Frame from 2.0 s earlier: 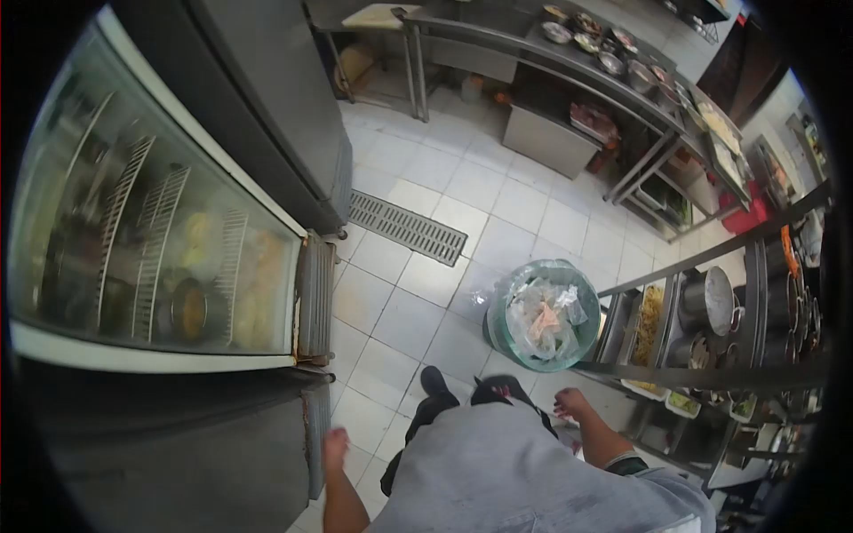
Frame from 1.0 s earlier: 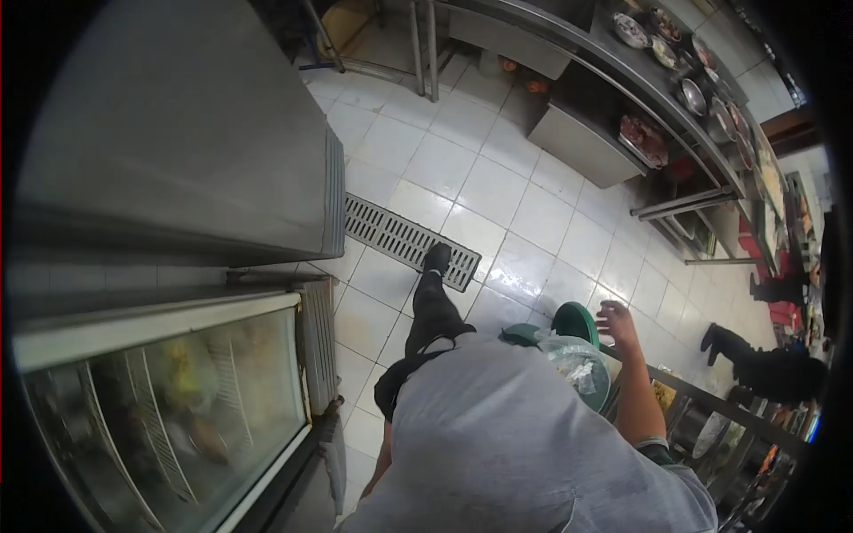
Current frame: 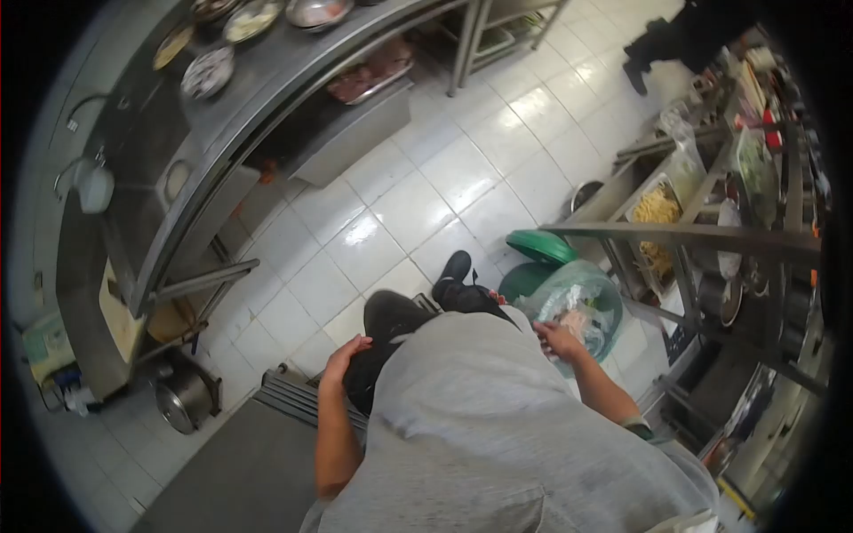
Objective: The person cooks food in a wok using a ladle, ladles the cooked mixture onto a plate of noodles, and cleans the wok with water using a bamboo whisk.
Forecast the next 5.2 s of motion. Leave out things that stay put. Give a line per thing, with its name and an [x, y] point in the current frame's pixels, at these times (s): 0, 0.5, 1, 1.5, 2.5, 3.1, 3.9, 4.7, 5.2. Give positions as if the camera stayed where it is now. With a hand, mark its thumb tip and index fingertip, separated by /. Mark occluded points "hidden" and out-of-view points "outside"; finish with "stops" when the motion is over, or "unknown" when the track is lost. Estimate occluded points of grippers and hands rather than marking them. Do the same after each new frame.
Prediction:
left hand: [357, 335]/[367, 340] [342, 276]/[353, 280] [373, 123]/[372, 131] [384, 133]/[380, 141] [399, 109]/[398, 129] [383, 153]/[374, 167] [502, 327]/[504, 315] outside outside
right hand: [535, 322]/[532, 328] [539, 299]/[534, 306] [554, 218]/[552, 221] [502, 316]/[497, 319] [533, 265]/[528, 270] [509, 296]/[504, 300] [366, 398]/[365, 400] [472, 462]/[469, 458] [477, 477]/[475, 472]

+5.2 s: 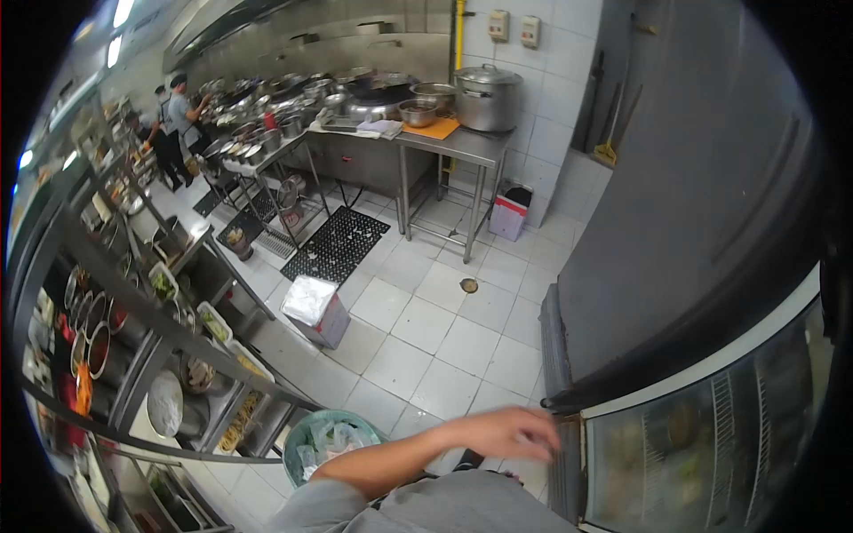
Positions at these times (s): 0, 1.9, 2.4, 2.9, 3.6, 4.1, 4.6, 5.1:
steel ladle with wooden handle: hidden [380, 84] [380, 84] [380, 84] [380, 84] [380, 84] [390, 84] [399, 85]

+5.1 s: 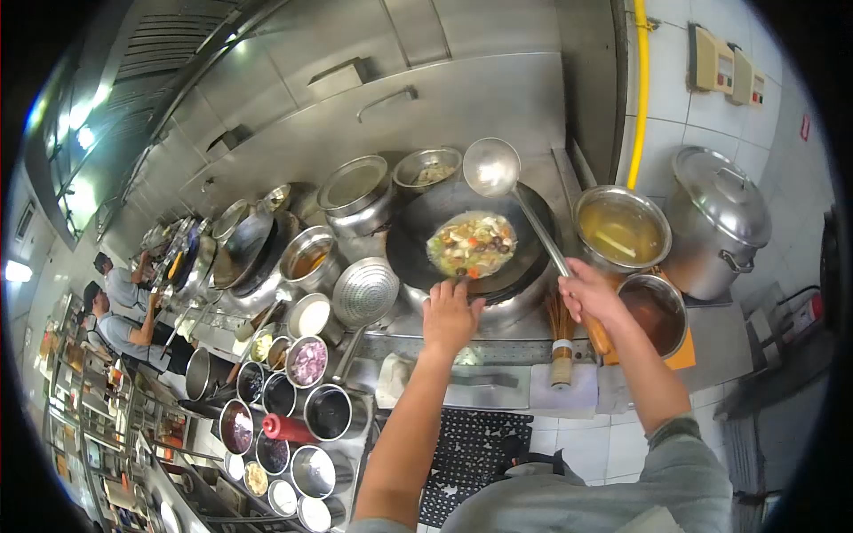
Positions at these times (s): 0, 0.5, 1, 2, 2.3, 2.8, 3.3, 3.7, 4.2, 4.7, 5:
steel ladle with wooden handle: [533, 224] [652, 255] [668, 369] [523, 234] [620, 220] [619, 208] hidden hidden hidden hidden hidden
left hand: [480, 308]/[464, 291] [471, 311]/[461, 308] [474, 304]/[466, 290] [386, 434]/[382, 423] [398, 415]/[394, 403] [434, 437]/[429, 428] outside unknown
right hand: [562, 283]/[558, 271] [657, 349]/[656, 321] [649, 463]/[676, 428] [541, 306]/[540, 278] [628, 263]/[618, 233] [653, 253]/[649, 235] [485, 374]/[474, 356] [466, 379]/[470, 364] [469, 368]/[475, 353] [463, 371]/[479, 367] [433, 379]/[433, 371]

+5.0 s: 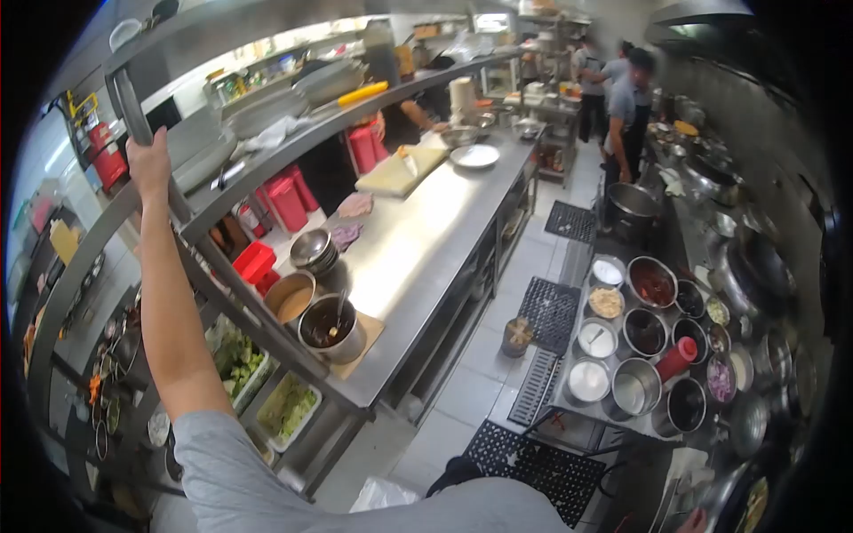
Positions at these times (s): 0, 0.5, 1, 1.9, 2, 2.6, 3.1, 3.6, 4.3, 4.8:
purple cloth: [345, 236] [345, 236] [345, 236] [391, 203] [383, 214] [468, 189] [402, 286] [410, 201] [388, 331] [334, 184]
left hand: [162, 126]/[139, 135] [162, 130]/[151, 143] [128, 151]/[125, 159] [102, 171]/[106, 177] [100, 175]/[105, 180] [143, 141]/[132, 162] [156, 138]/[145, 155] [107, 172]/[107, 175] [163, 139]/[150, 151] [151, 155]/[152, 132]
right hand: [695, 507]/[698, 505] [478, 367]/[481, 357] [369, 243]/[370, 235] [384, 219]/[382, 218] [377, 235]/[376, 237] [480, 211]/[481, 211] [412, 311]/[404, 308] [413, 225]/[411, 223] [425, 354]/[410, 350] [363, 281]/[359, 255]

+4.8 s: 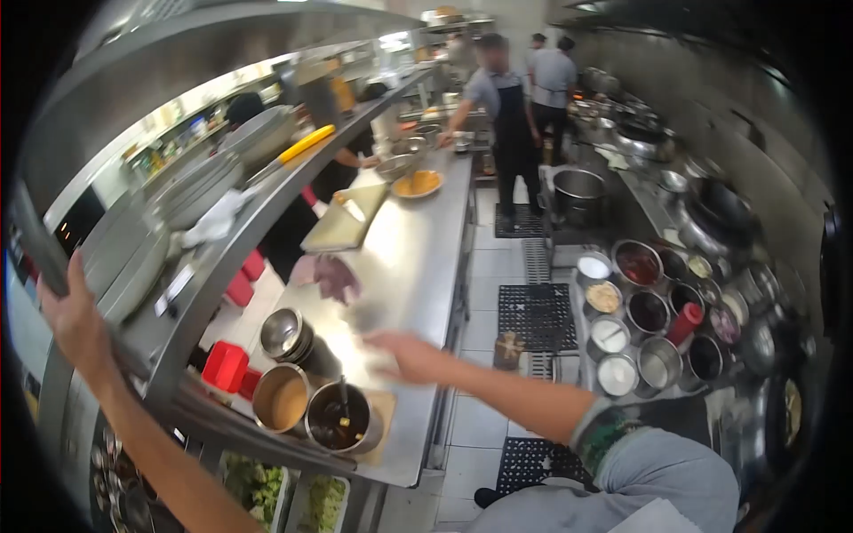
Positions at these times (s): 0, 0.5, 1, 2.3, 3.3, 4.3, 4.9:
black wok with vegetables: [789, 416] [789, 416] [789, 416] [789, 416] [789, 416] [742, 344] [502, 438]
off-white folded cloth: hidden [705, 408] [701, 401] [725, 446] [746, 432] [664, 460] [510, 516]
left hand: [72, 280]/[65, 247] [598, 293]/[589, 258] [739, 415]/[730, 394] [769, 401]/[760, 407] [795, 404]/[784, 422] [735, 447]/[730, 441] [549, 522]/[547, 512]
right hand: [377, 370]/[362, 340] outside [676, 525]/[675, 521] [764, 418]/[763, 419] unknown

